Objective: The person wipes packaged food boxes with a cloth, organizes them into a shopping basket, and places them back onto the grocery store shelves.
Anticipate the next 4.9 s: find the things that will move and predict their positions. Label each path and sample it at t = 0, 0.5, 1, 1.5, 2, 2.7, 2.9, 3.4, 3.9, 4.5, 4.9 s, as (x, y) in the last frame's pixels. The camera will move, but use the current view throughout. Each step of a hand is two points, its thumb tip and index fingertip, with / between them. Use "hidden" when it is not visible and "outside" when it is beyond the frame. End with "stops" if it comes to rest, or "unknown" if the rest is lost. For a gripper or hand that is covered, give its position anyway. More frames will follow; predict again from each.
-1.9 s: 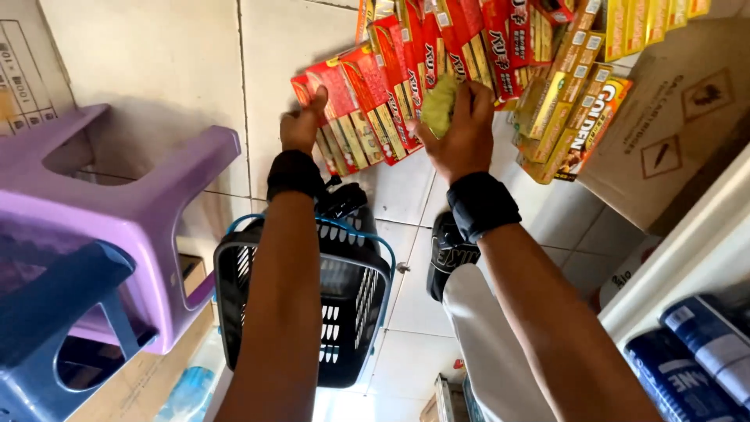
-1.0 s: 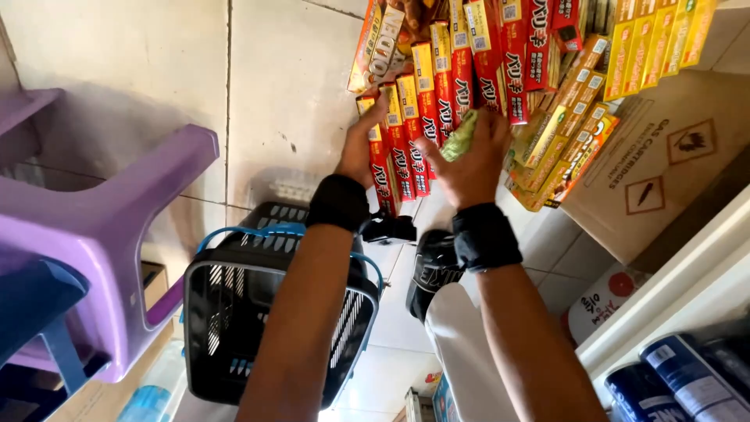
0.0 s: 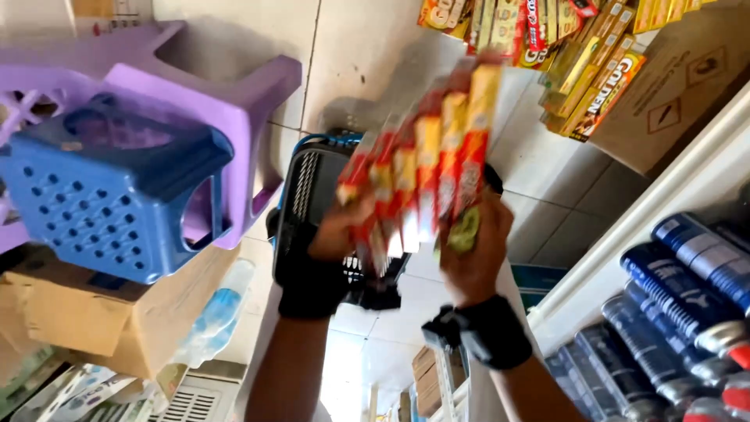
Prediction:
green cloth: (463, 229) (385, 267) (386, 217) (479, 210) (602, 14) (586, 9) (581, 106) (406, 282) (409, 304) (375, 223) (373, 179)
row of red curry boxes: (420, 170) (359, 247) (372, 186) (366, 177) stops
bunch of red curry boxes: (521, 23) (521, 23) (521, 23) (521, 23) (525, 1) outside (527, 43) (367, 250) (388, 266) (348, 203) (347, 168)
left hand: (367, 203)/(386, 180) (337, 234)/(344, 221) (359, 164)/(366, 159) (400, 174)/(386, 154) (488, 13)/(460, 3) (548, 7)/outside (488, 106)/(472, 71) (331, 222)/(301, 202) (340, 163)/(306, 150) (322, 212)/(334, 217) (342, 189)/(353, 180)
right hand: (444, 225)/(481, 194) (377, 270)/(391, 243) (379, 221)/(393, 200) (466, 191)/(473, 186) outside (550, 22)/outside (519, 114)/(570, 51) (381, 286)/(393, 256) (387, 296)/(400, 271) (360, 239)/(370, 206) (372, 201)/(369, 168)

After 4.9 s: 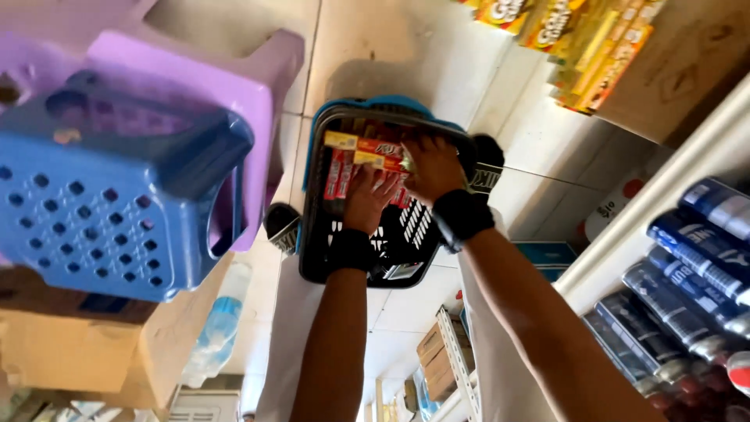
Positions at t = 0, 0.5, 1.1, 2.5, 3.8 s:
green cloth: (409, 159) (539, 172) (574, 103) (398, 195) (546, 127)
black shopping basket with blue handles: (384, 193) (384, 193) (419, 183) (408, 87) (394, 107)
stack of gold curry boxes: (589, 56) (589, 56) (588, 41) (371, 124) (406, 98)
left hand: (366, 173)/(375, 163) (393, 159)/(394, 168) (378, 123)/(382, 105) (353, 165)/(337, 154) (358, 115)/(352, 122)
right hand: (408, 183)/(404, 148) (537, 130)/(571, 123) (586, 66)/(628, 55) (379, 176)/(393, 146) (587, 61)/(587, 60)

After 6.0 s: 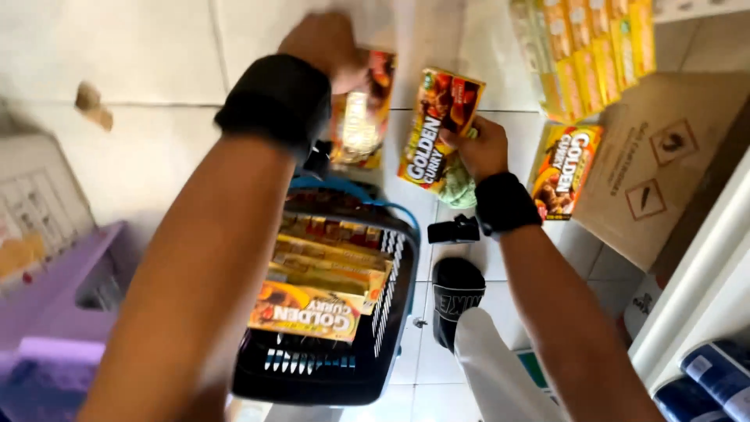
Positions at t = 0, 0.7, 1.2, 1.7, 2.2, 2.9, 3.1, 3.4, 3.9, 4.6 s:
green cloth: (458, 185) (462, 136) outside (545, 278) (504, 231) (501, 228) (499, 226) (496, 223) (591, 135) (484, 258)
black shopping basket with blue handles: (328, 293) (328, 293) (328, 293) (327, 258) (317, 271) (329, 271) (321, 260) (328, 276) (314, 292) (331, 274)
Golden Curry box: (361, 111) (329, 289) outside (298, 337) (298, 332) (291, 320) stops
dark Golden Curry box: (441, 129) (479, 78) outside (307, 344) (307, 341) hidden hidden hidden hidden hidden
orange Golden Curry box: (565, 171) (565, 171) (565, 171) (565, 171) (546, 158) (363, 372) (245, 406) (295, 348) hidden hidden
stack of yellow curry boxes: (588, 56) (588, 56) (588, 56) (588, 56) (588, 56) (588, 56) (588, 56) (588, 56) (588, 35) (512, 173)
right hand: (440, 133)/(448, 119) (452, 103)/(454, 89) outside (528, 239)/(563, 224) (509, 191)/(579, 181) (395, 404)/(416, 347) outside (503, 187)/(542, 159) (547, 89)/(657, 16) (548, 206)/(522, 190)

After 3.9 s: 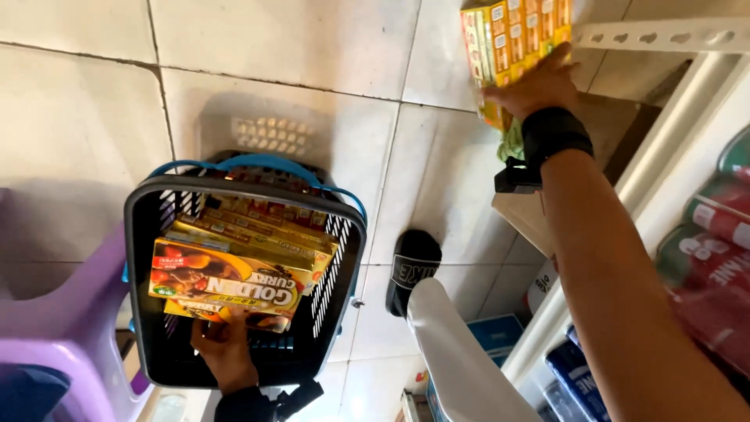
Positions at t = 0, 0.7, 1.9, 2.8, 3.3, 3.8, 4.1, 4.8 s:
green cloth: (511, 141) (415, 246) hidden (310, 370) (349, 285) (374, 358) (343, 396) outside
black shopping basket with blue handles: (244, 279) (263, 260) (263, 260) (263, 260) (255, 255) (297, 295) (314, 317) (327, 370)
stack of yellow curry boxes: (516, 49) (446, 166) (253, 342) (245, 315) (268, 308) stops
left hand: (236, 313)/(203, 316) (245, 323)/(188, 310) (227, 370)/(235, 358) (232, 343)/(222, 360) (195, 361)/(215, 343) (178, 381)/(186, 354) (220, 391)/(191, 343) outside
right hand: (479, 94)/(569, 42) (473, 201)/(451, 184) (254, 394)/(238, 332) (293, 347)/(292, 325) (331, 218)/(332, 189) (403, 315)/(416, 303) (356, 368)/(380, 359) unknown

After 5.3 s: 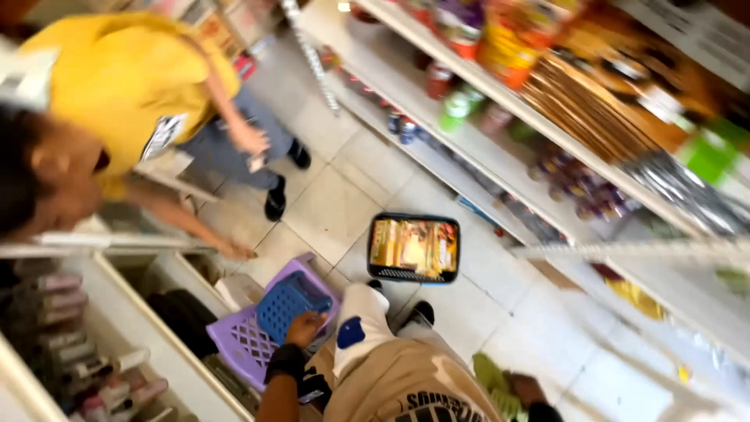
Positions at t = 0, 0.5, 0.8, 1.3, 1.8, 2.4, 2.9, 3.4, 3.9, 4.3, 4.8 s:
green cloth: (497, 384) (491, 403) outside outside outside outside (536, 418) (524, 388) (540, 419) outside outside
black shopping basket with blue handles: (414, 249) (414, 249) (414, 249) (414, 249) (414, 249) (414, 249) (414, 249) (479, 305) (509, 343) outside outside
left hand: (328, 306)/(327, 307) (324, 314)/(324, 312) (362, 270)/(356, 269) (383, 279)/(378, 275) (402, 260)/(393, 258) (518, 260)/(508, 255) (520, 303)/(516, 299) (515, 269)/(500, 273) (546, 298)/(537, 304) outside/(718, 416) outside
right hand: (504, 371)/(501, 373) (510, 400)/(507, 403) outside outside outside outside (556, 407)/(553, 409) (542, 378)/(540, 379) (559, 410)/(555, 410) outside outside

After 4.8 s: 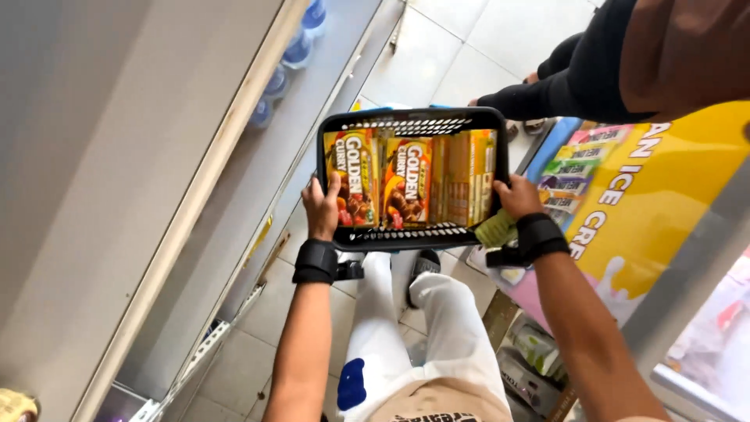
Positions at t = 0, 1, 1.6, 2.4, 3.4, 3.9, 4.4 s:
green cloth: (496, 229) (517, 230) (513, 219) outside (347, 394) (428, 255) (477, 221)
stack of yellow curry boxes: (466, 178) (462, 171) (452, 197) (372, 395) outside (475, 329) (458, 313)
left hand: (338, 182)/(314, 181) (480, 191)/(440, 174) (459, 214)/(440, 188) outside/(348, 388) outside (469, 416)/(485, 389) outside/(420, 412)
right hand: (497, 187)/(506, 189) (545, 230)/(530, 226) (541, 220)/(533, 204) outside outside/(329, 368) (480, 253)/(419, 251) (467, 223)/(450, 230)

